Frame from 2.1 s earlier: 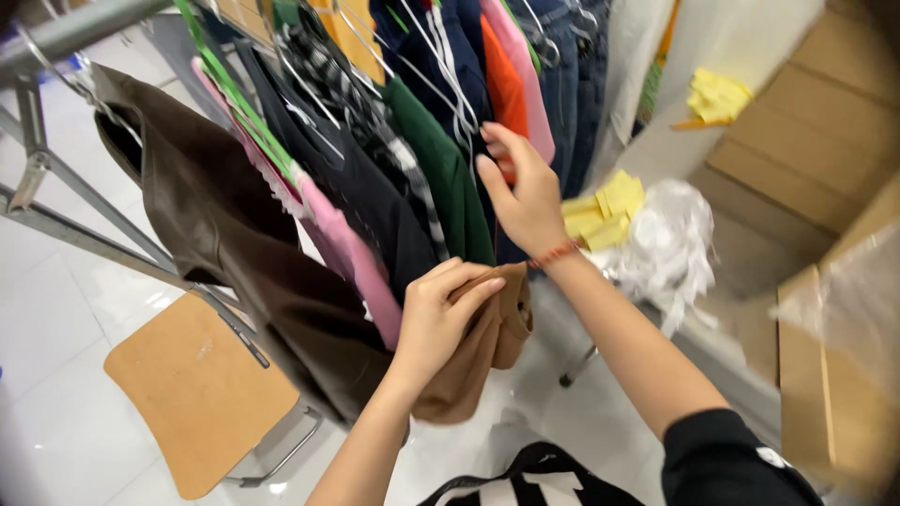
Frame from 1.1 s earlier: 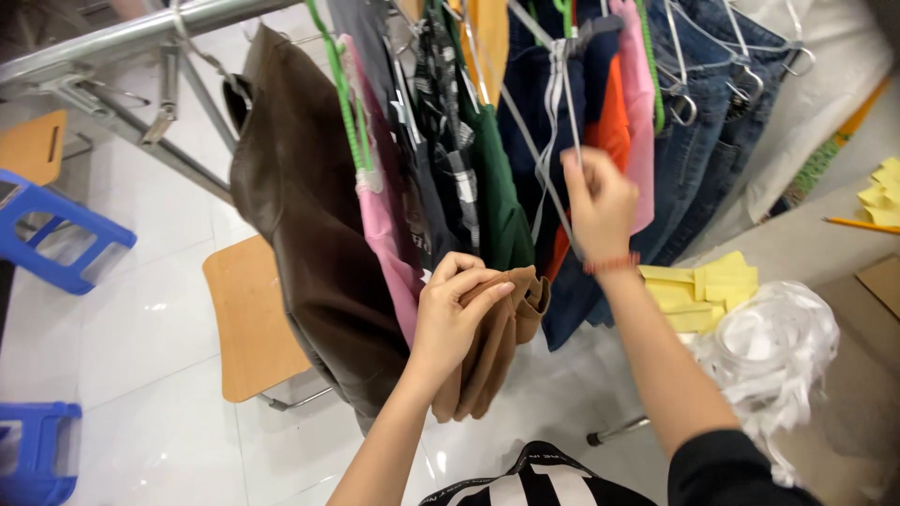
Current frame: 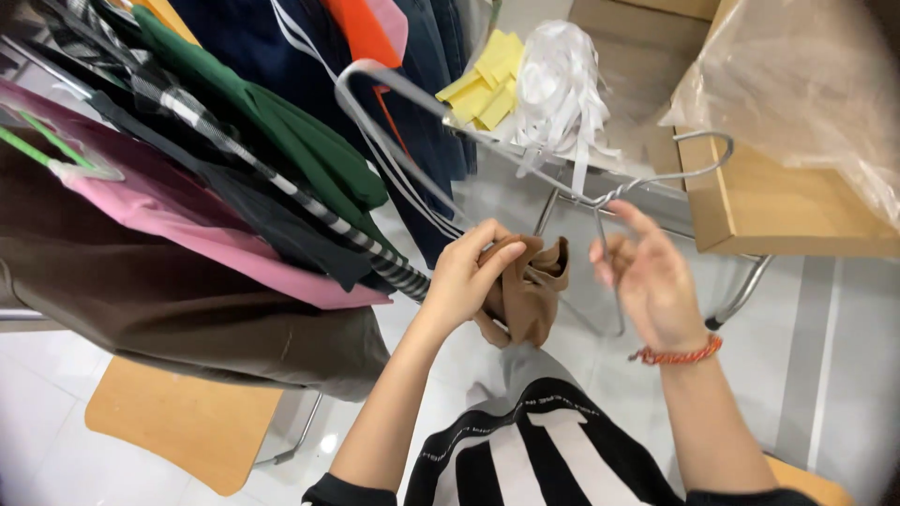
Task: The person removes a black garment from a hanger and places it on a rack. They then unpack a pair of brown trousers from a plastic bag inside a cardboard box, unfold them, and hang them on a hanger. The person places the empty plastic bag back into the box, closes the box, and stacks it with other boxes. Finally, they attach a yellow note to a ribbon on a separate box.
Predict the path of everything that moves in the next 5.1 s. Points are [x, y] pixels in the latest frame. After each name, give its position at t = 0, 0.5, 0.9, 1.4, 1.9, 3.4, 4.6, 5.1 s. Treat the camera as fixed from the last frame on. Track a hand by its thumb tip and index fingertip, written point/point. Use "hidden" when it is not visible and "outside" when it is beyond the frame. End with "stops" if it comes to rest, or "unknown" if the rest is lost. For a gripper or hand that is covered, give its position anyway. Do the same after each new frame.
brown top: [523, 292] [485, 330] [488, 308] [469, 330] [446, 335] [534, 294] [336, 70] [258, 50]
silver wire hanger: [541, 190] [591, 214] [692, 204] [677, 239] [591, 215] [519, 242] outside outside
left hand: [519, 248]/[511, 254] [542, 279]/[528, 276] [506, 292]/[510, 307] [469, 296]/[468, 301] [455, 295]/[460, 292] [428, 245]/[432, 240] [326, 153]/[288, 124] [324, 161]/[317, 146]
right hand: [646, 249]/[614, 201] [665, 173]/[627, 206] [659, 159]/[652, 215] [693, 161]/[677, 222] [594, 167]/[585, 211] [653, 296]/[663, 312] outside [296, 65]/[272, 23]

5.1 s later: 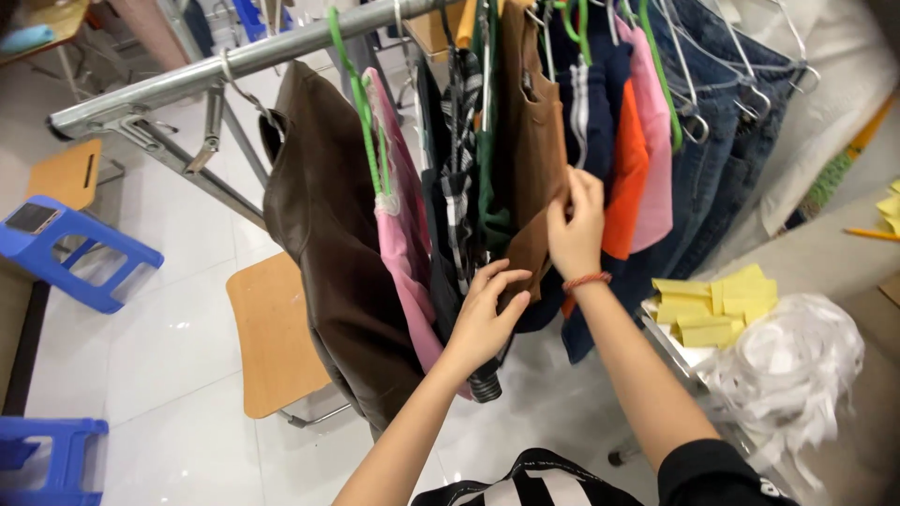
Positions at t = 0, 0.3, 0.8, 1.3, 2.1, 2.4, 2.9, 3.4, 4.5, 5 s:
brown top: [534, 155] [581, 290] stops
left hand: [525, 291]/[528, 272] [565, 359]/[574, 341] outside outside outside outside outside/[883, 502] outside outside outside
right hand: [558, 200]/[566, 165] [529, 394]/[535, 380] outside outside outside outside outside outside outside outside

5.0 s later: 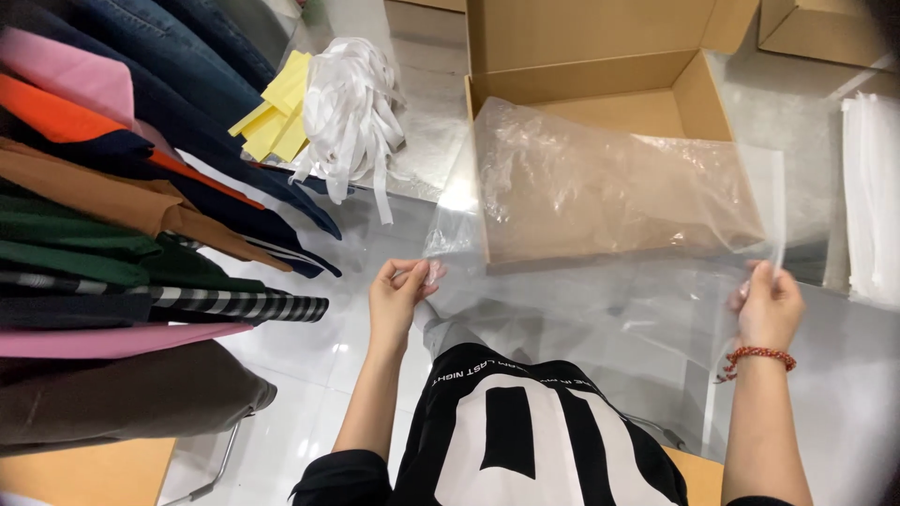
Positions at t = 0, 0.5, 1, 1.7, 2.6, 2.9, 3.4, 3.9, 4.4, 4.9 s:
clear plastic bag: [612, 218] [586, 219] [573, 227] [548, 216] [578, 229] [564, 211] [571, 212] [540, 234] [580, 244] [637, 213]
left hand: [425, 264]/[422, 270] [420, 284]/[417, 282] [429, 311]/[428, 309] [428, 315]/[425, 323] [463, 111]/[463, 119] [429, 102]/[433, 127] [414, 89]/[414, 112] [369, 120]/[371, 137] [402, 215]/[400, 214] [433, 175]/[447, 165]
right hand: [763, 263]/[747, 268] [629, 174]/[639, 149] [473, 119]/[488, 130] [479, 81]/[486, 106] [563, 146]/[566, 138] [661, 182]/[685, 194] [744, 153]/[757, 151] [739, 278]/[711, 283] [764, 285]/[767, 287] [735, 281]/[701, 273]

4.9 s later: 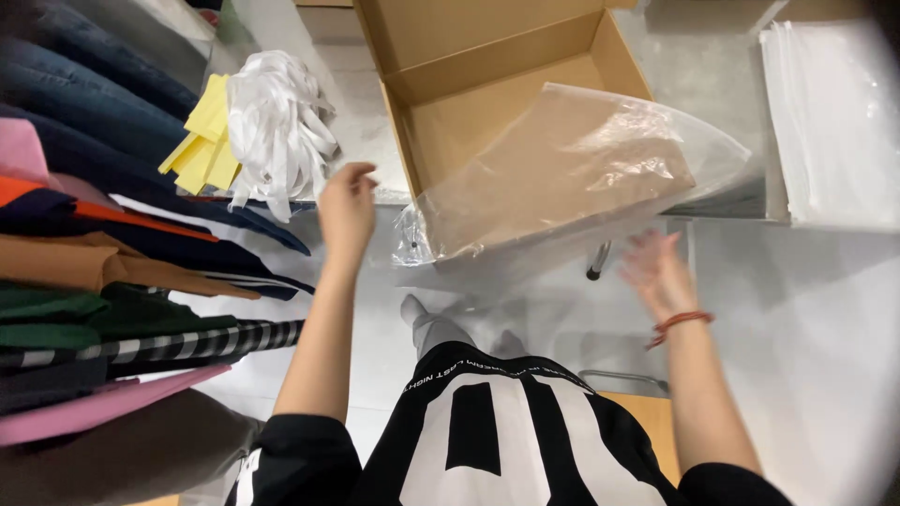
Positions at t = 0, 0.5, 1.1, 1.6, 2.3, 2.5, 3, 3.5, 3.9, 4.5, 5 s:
clear plastic bag: [570, 183] [582, 190] [581, 211] [569, 222] [520, 206] [512, 227] [502, 232] [584, 199] [731, 231] [887, 103] [863, 113]
left hand: [363, 181]/[375, 168] [478, 173]/[461, 176] [442, 154]/[448, 164] [407, 152]/[415, 153] [404, 158]/[403, 144] [400, 182]/[402, 178] [404, 250]/[394, 249] [452, 200]/[458, 222] [671, 135]/[664, 149] [773, 42]/[764, 73] [792, 106]/[748, 92]
right hand: [678, 231]/[650, 228] [631, 251]/[602, 248] [771, 229]/[729, 236] [796, 192]/[754, 201] [637, 138]/[639, 144] [634, 178]/[640, 169] [618, 231]/[615, 231] [723, 252]/[719, 248] [829, 317]/[845, 303] [883, 198]/[897, 201] outside

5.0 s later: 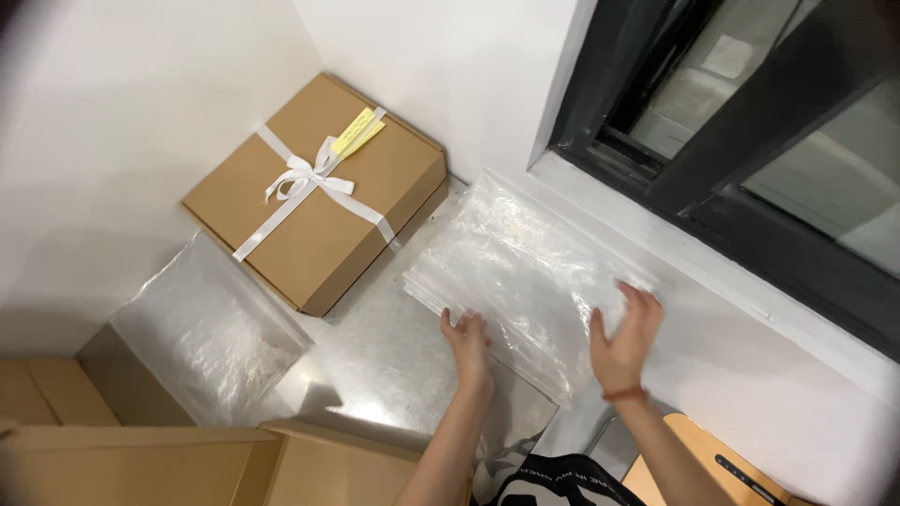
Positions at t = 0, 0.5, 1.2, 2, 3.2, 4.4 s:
clear plastic bag: [520, 274] [521, 293] stops
plain cardboard box with hinged lid: [253, 471] [253, 471] [253, 471] [253, 471] [253, 471] outside
black-framed sliding window pane: [816, 169] [816, 169] [882, 176] outside [836, 233] hidden
left hand: [480, 315]/[445, 311] [478, 338]/[453, 328] [512, 317]/[474, 311] [515, 316]/[475, 312] [483, 334]/[464, 319] outside
right hand: [597, 310]/[618, 283] [511, 266]/[511, 235] [616, 180]/[686, 131] [653, 192]/[721, 151] [736, 238]/[748, 226] [190, 386]/[232, 359]

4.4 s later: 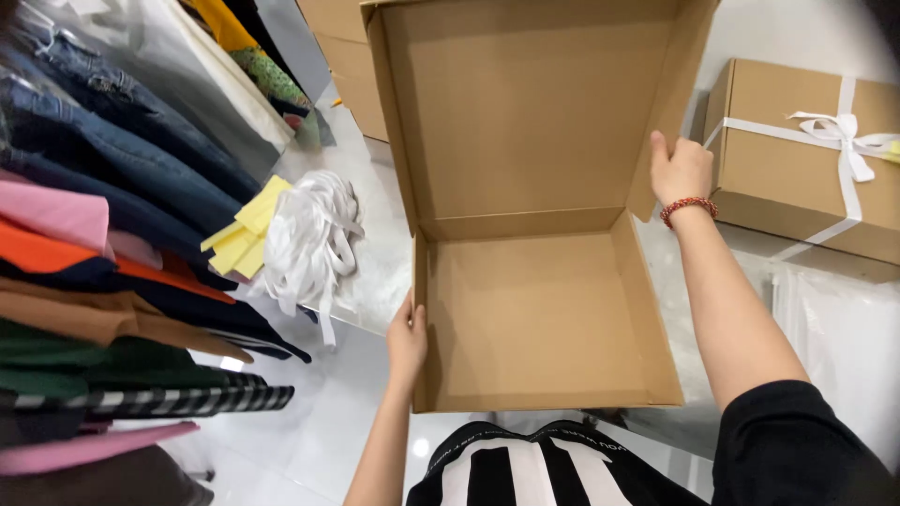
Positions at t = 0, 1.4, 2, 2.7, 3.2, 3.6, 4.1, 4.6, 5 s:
plain cardboard box with hinged lid: [532, 239] [557, 266] [566, 253] [586, 218] [587, 197] [597, 204] outside outside outside
left hand: [421, 304]/[411, 288] [458, 264]/[445, 237] [415, 233]/[438, 214] [372, 145]/[426, 126] [418, 166]/[427, 140] [441, 168]/[430, 134] [534, 37]/outside outside outside
right hand: [652, 131]/[667, 152] [681, 375]/[671, 353] [729, 354]/[754, 291] [839, 282]/[839, 201] [813, 245]/[793, 224] [772, 240]/[790, 214] outside [735, 33]/outside outside

